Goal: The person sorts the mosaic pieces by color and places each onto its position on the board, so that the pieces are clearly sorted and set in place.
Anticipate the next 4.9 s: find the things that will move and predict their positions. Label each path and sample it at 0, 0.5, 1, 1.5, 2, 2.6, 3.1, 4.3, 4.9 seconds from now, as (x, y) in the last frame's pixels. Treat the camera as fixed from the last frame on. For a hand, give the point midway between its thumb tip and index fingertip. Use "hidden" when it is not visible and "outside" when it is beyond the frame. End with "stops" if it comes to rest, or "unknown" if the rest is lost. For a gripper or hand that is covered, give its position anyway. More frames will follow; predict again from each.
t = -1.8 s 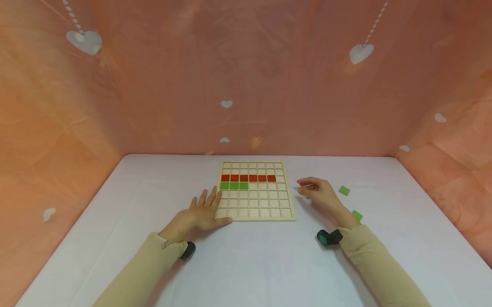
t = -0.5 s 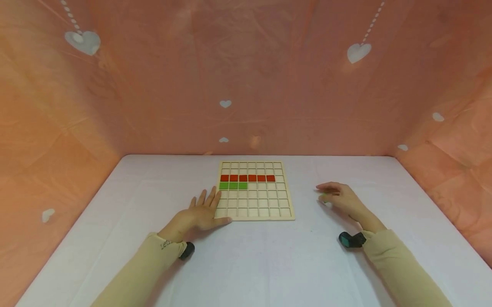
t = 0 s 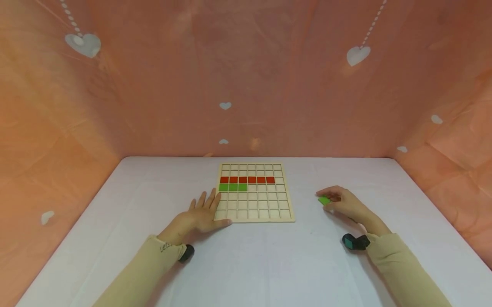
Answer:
green square tile: (324, 200) (322, 201) (322, 201) (317, 198) (306, 193) (292, 192) (282, 191) (264, 187) (257, 187)
right hand: (318, 200) (317, 201) (318, 203) (313, 199) (304, 193) (290, 192) (280, 191) (261, 187) (253, 187)

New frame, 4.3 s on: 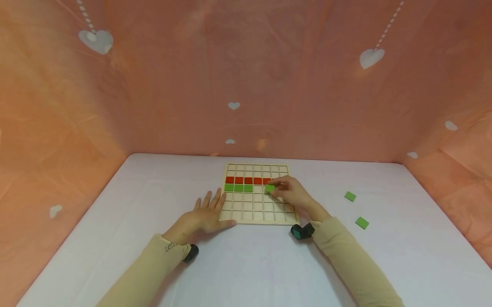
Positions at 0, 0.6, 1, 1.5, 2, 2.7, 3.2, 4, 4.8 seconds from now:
green square tile: (270, 188) (262, 188) (260, 188) stops
right hand: (266, 189) (259, 188) (255, 188) (255, 189) (254, 189) (268, 187) (277, 188) (294, 187) (317, 185)

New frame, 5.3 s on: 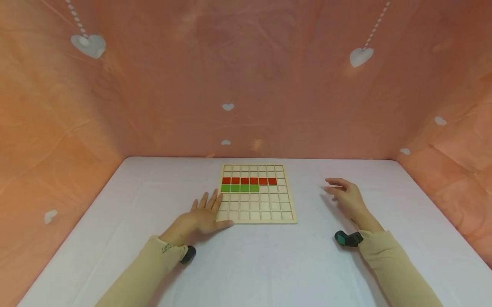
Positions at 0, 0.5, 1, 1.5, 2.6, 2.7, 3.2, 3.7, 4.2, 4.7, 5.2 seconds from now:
green square tile: (345, 193) (345, 193) (345, 193) (344, 194) (327, 194) (324, 192) (306, 187) (292, 184) (283, 184) (272, 184) (266, 188)
right hand: (324, 184) (331, 186) (336, 190) (339, 195) (324, 194) (321, 193) (303, 187) (290, 184) (278, 184) (268, 185) (263, 188)

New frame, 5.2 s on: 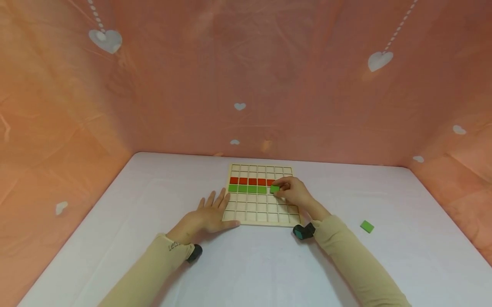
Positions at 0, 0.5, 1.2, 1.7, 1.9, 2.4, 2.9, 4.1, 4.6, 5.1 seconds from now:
right hand: (270, 189) (268, 191) (270, 189) (283, 190) (293, 194) (311, 196) (321, 199) (350, 210) (358, 217) (361, 223)

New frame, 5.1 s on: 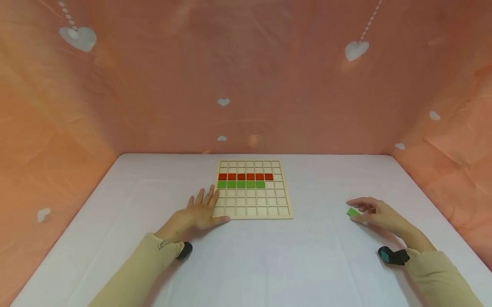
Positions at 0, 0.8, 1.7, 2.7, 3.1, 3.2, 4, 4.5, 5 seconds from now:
green square tile: (353, 213) (351, 205) (340, 200) (311, 192) (301, 188) (298, 188) (283, 186) (277, 185) (272, 184)
right hand: (347, 211) (346, 205) (335, 200) (306, 192) (296, 189) (294, 188) (280, 186) (273, 185) (268, 184)

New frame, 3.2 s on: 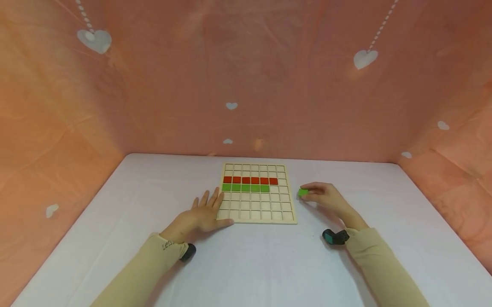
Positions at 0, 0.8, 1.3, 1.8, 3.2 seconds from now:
green square tile: (303, 193) (288, 190) (281, 189) (277, 187) (274, 188)
right hand: (299, 193) (284, 190) (277, 189) (272, 188) unknown

